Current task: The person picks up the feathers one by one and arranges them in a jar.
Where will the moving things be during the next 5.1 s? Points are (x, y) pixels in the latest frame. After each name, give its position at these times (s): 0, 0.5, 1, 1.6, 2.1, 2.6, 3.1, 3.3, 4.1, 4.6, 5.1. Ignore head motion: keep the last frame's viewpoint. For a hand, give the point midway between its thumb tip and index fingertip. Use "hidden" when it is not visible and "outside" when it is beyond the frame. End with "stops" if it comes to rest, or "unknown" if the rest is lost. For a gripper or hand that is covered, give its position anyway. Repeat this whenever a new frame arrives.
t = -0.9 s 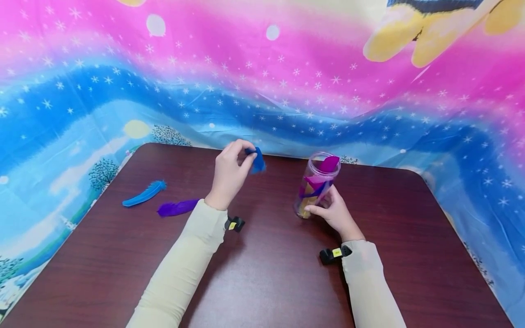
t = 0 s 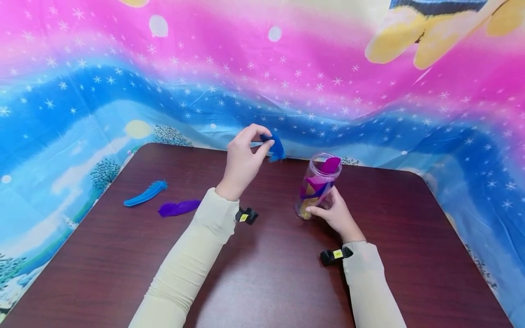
blue feather: (276, 146) (286, 142) (297, 141) (313, 142) (326, 142) (331, 151) (330, 156) (328, 160) (329, 157) (329, 160) (331, 166)
left hand: (275, 138) (284, 133) (296, 133) (311, 134) (326, 136) (333, 146) (336, 151) (336, 153) (335, 159) (337, 151) (335, 162)

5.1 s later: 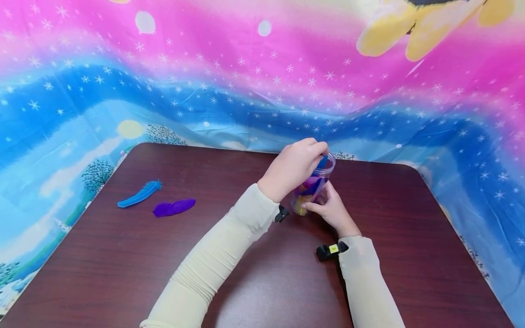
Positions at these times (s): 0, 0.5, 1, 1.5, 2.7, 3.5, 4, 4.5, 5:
left hand: (328, 158) (326, 155) (312, 156) (296, 160) (251, 175) (198, 169) (168, 168) (137, 175) (126, 187)

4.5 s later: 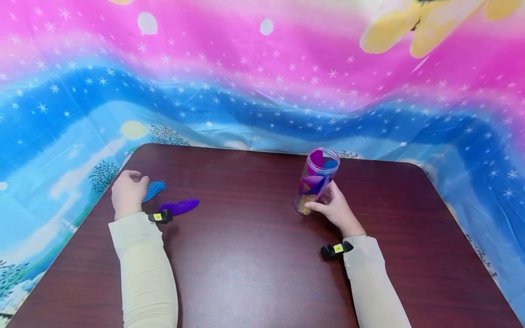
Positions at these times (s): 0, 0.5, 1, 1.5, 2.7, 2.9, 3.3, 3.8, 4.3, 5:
long curved blue feather: (150, 192) (150, 192) (147, 194) (153, 191) (163, 179) (167, 174) (177, 167) (186, 160) (200, 154) (212, 151)
left hand: (141, 175) (130, 188) (131, 191) (143, 198) (152, 190) (155, 183) (164, 177) (170, 168) (183, 161) (195, 155)

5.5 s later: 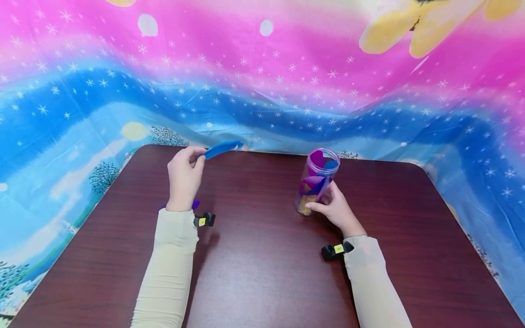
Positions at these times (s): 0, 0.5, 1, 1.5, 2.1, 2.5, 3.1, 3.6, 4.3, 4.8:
long curved blue feather: (221, 149) (238, 148) (259, 147) (283, 139) (311, 142) (321, 150) (327, 159) (322, 159) (327, 164) (329, 167)
left hand: (206, 152) (222, 151) (242, 148) (263, 139) (290, 137) (300, 145) (305, 149) (301, 146) (318, 156) (322, 165)

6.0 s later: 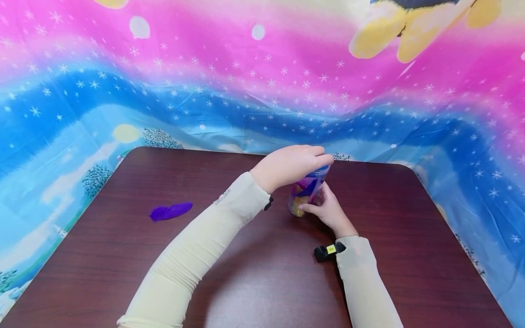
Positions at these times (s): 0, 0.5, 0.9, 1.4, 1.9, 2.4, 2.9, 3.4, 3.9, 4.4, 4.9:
left hand: (326, 170) (321, 169) (317, 164) (298, 163) (263, 166) (235, 168) (213, 182) (192, 189) (183, 201) (182, 206) (183, 208)

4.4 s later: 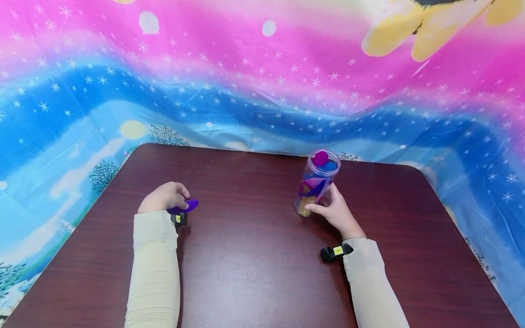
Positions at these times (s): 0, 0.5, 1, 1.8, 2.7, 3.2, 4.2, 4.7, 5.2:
purple feather: (182, 209) (184, 209) (185, 208) (189, 200) (202, 181) (207, 173) (227, 170) (234, 167) (251, 161)
left hand: (189, 204) (189, 206) (190, 205) (193, 194) (203, 177) (207, 166) (226, 157) (235, 153) (250, 144)

